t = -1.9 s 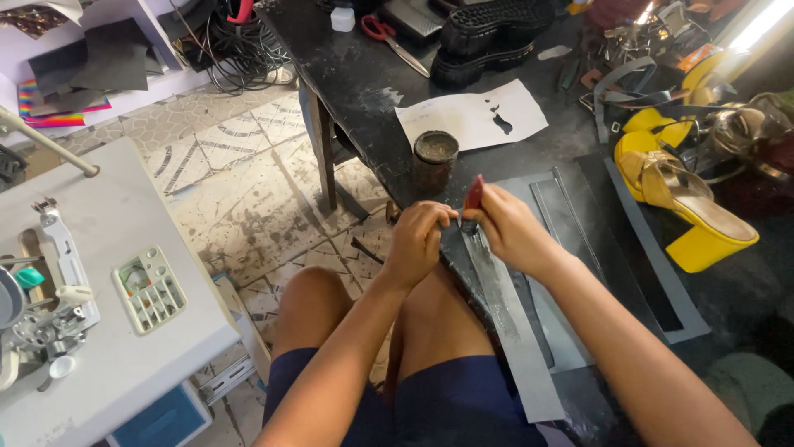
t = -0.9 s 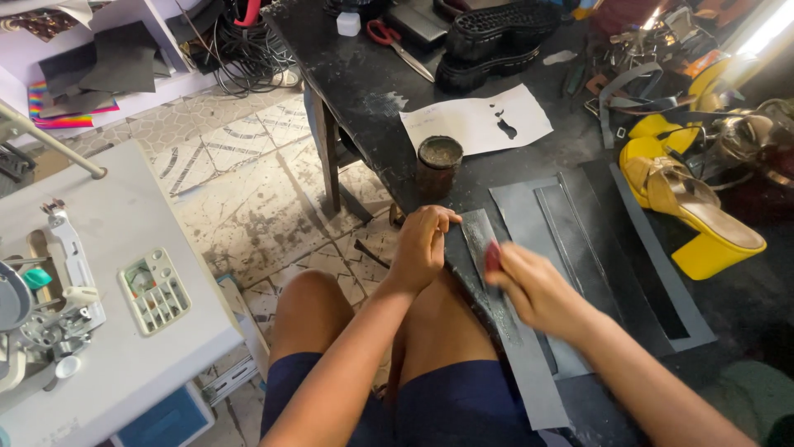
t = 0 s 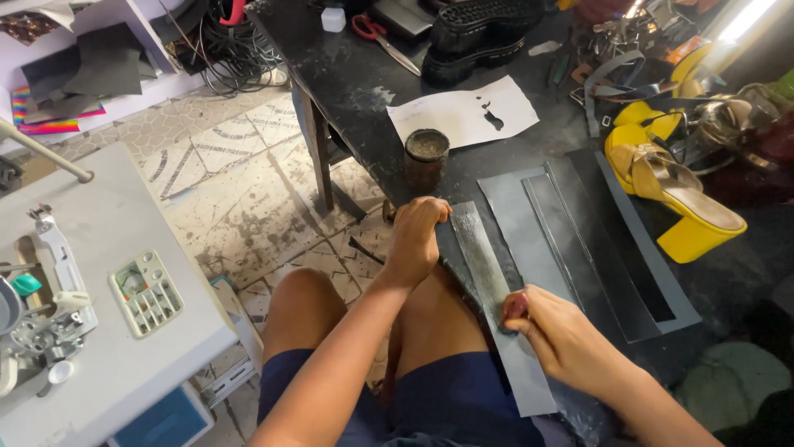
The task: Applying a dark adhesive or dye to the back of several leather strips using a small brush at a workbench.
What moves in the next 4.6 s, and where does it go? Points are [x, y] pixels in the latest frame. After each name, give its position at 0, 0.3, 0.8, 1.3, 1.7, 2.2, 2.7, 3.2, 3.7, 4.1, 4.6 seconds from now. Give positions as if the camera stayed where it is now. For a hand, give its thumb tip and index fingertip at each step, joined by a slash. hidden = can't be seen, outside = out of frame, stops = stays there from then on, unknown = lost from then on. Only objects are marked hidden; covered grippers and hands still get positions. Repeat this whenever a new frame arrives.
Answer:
small red-handled brush: [515, 308] [486, 193] [460, 205] [481, 187] [486, 267] [503, 196] [523, 319] [482, 243] [488, 213] [490, 331] [477, 259]
right hand: [507, 316]/[512, 312] [482, 204]/[484, 195] [463, 212]/[465, 204] [470, 212]/[471, 204] [480, 281]/[489, 270] [498, 207]/[501, 201] [520, 327]/[527, 318] [481, 256]/[486, 247] [485, 229]/[490, 216] [498, 347]/[501, 332] [476, 276]/[483, 261]

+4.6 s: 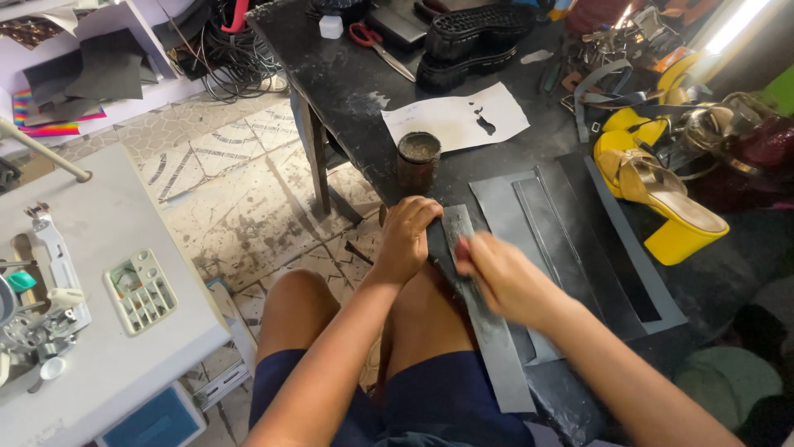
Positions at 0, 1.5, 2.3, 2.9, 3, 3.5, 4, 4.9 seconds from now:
small red-handled brush: [463, 253] [523, 131] [616, 165] [622, 165] [621, 164] [602, 101] [492, 89] [421, 123]
narrow grey leather strip: [489, 317] [484, 298] [497, 247] [487, 219] [485, 219] [482, 213] stops
round crusty tin lid: [418, 147] [418, 147] [418, 147] [418, 147] [418, 147] [418, 147] [420, 140] [408, 117]
stack of grey and black leather pieces: [574, 251] [596, 234] [644, 266] [666, 271] [643, 260] stops
left hand: [423, 221]/[439, 211] [470, 300]/[476, 287] [478, 210]/[476, 181] [484, 181]/[478, 177] [485, 175]/[479, 170] [409, 146]/[398, 125] [422, 154]/[417, 136] [404, 107]/[404, 115]
right hand: [462, 270]/[468, 255] [520, 130]/[517, 130] [612, 158]/[604, 149] [618, 160]/[612, 152] [617, 159]/[611, 153] [584, 101]/[591, 105] [498, 71]/[498, 79] [416, 134]/[428, 121]

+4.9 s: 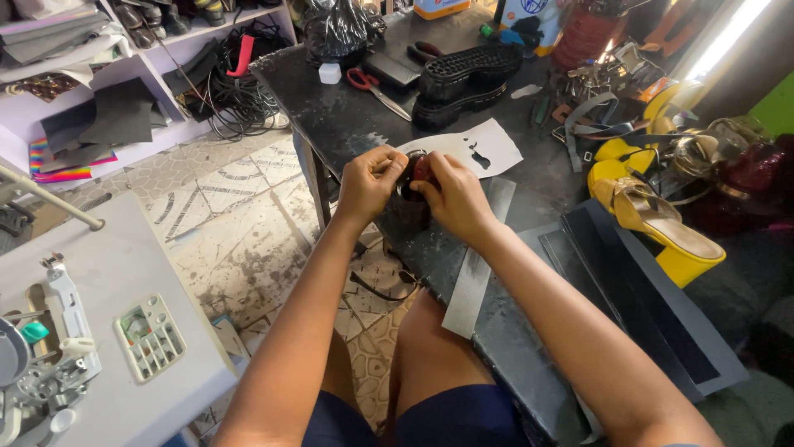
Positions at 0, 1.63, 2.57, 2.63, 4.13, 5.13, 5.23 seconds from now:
small red-handled brush: [421, 171] hidden [588, 213] [591, 214] [478, 235] [514, 202] [494, 232]
narrow grey leather strip: [475, 264] [475, 264] [492, 243] [499, 240] [504, 211] [487, 225] [498, 208]
round crusty tin lid: [408, 163] [417, 183] stops
left hand: [404, 156]/[405, 162] [424, 199]/[415, 173] [451, 311]/[467, 303] [455, 305]/[472, 298] [465, 314]/[466, 293] stops
right hand: [416, 182]/[427, 169] outside [608, 212]/[600, 217] [610, 214]/[602, 217] [475, 229]/[483, 226] [501, 209]/[507, 208] [491, 228]/[498, 224]

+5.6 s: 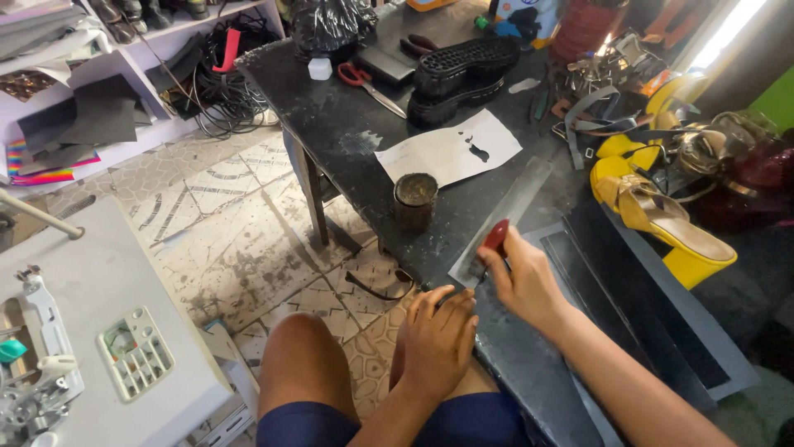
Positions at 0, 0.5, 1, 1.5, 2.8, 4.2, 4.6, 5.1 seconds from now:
small red-handled brush: [493, 245] [503, 200] [474, 220] [503, 183] [457, 239] [450, 252] [451, 258] [464, 252]
narrow grey leather strip: [505, 214] [489, 231] [507, 205] [487, 230] [502, 218] [499, 224] stops
right hand: [492, 238]/[498, 230] [495, 205]/[508, 205] [475, 218]/[488, 213] [487, 198]/[499, 194] [454, 245]/[467, 239] [446, 259]/[452, 250] [447, 271]/[455, 261] [459, 265]/[462, 258]

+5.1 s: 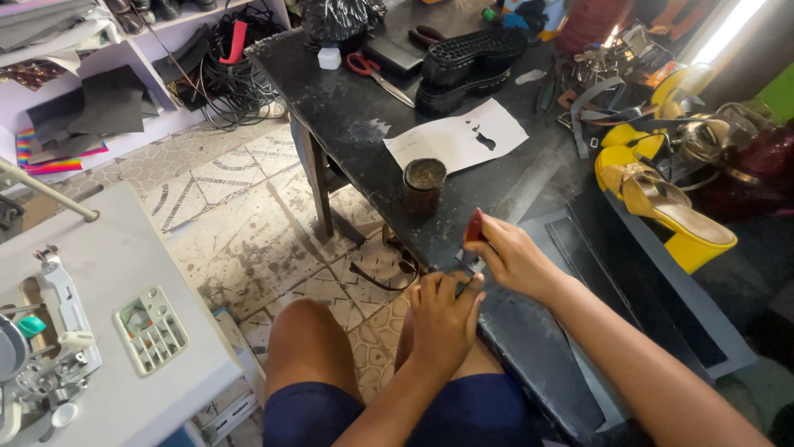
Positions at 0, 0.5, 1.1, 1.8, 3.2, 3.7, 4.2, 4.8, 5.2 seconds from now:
small red-handled brush: [473, 235] [466, 235] [546, 197] [519, 211] [588, 190] [522, 202] [498, 227] [631, 145] [575, 179]
narrow grey leather strip: [512, 207] [509, 211] [509, 211] [507, 206] [518, 205] [511, 207] [529, 186] stops
left hand: [483, 298]/[480, 275] [438, 266]/[441, 254] [435, 268]/[439, 258] [461, 276]/[466, 260] [450, 274]/[451, 265] [489, 292]/[489, 274] [486, 291]/[489, 272] [469, 302]/[473, 280] [411, 219]/[385, 198]
right hand: [467, 247]/[470, 240] [467, 253]/[474, 246] [519, 210]/[524, 211] [494, 230]/[504, 223] [566, 193]/[561, 198] [511, 211]/[515, 207] [496, 228]/[501, 222] [607, 137]/[618, 135] [580, 175]/[568, 176]

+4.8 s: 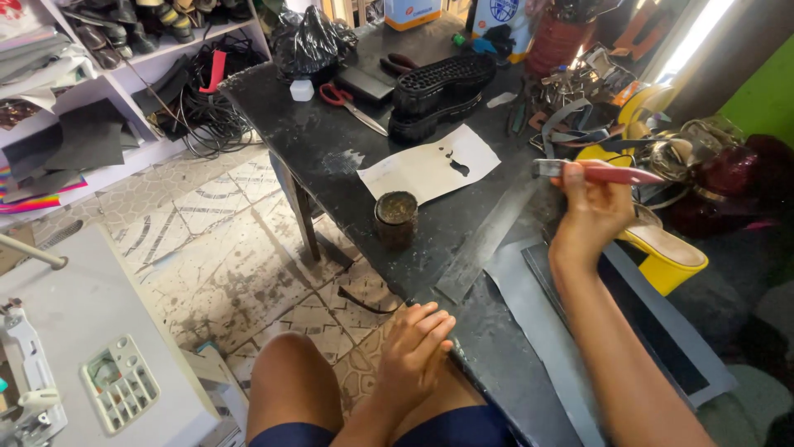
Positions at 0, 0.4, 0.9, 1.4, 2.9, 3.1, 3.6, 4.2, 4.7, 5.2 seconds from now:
small red-handled brush: [595, 173] [546, 207] [520, 208] [402, 191] [408, 206] [445, 152] [620, 77] [553, 206] [544, 216] [557, 217]
narrow grey leather strip: [491, 232] [491, 232] [491, 232] [491, 232] [491, 232] [491, 232] [491, 232] [488, 249] stops
round crusty tin lid: [396, 207] [396, 207] [399, 199] [385, 190] [385, 186] [393, 190] [393, 212] stops
left hand: [448, 338]/[450, 316] [383, 258]/[356, 239] [401, 207]/[395, 190] [375, 182]/[378, 189] [376, 182]/[378, 189] [384, 187]/[384, 192] [389, 222]/[373, 195] [461, 303]/[433, 254] [437, 283]/[419, 252] [532, 331]/[521, 288]
right hand: [572, 165]/[582, 164] [550, 202]/[539, 204] [529, 203]/[522, 201] [405, 179]/[411, 180] [416, 175]/[417, 186] [463, 128]/[463, 140] [661, 49]/[653, 69] [570, 199]/[560, 207] [562, 208]/[553, 212] [577, 210]/[566, 215]

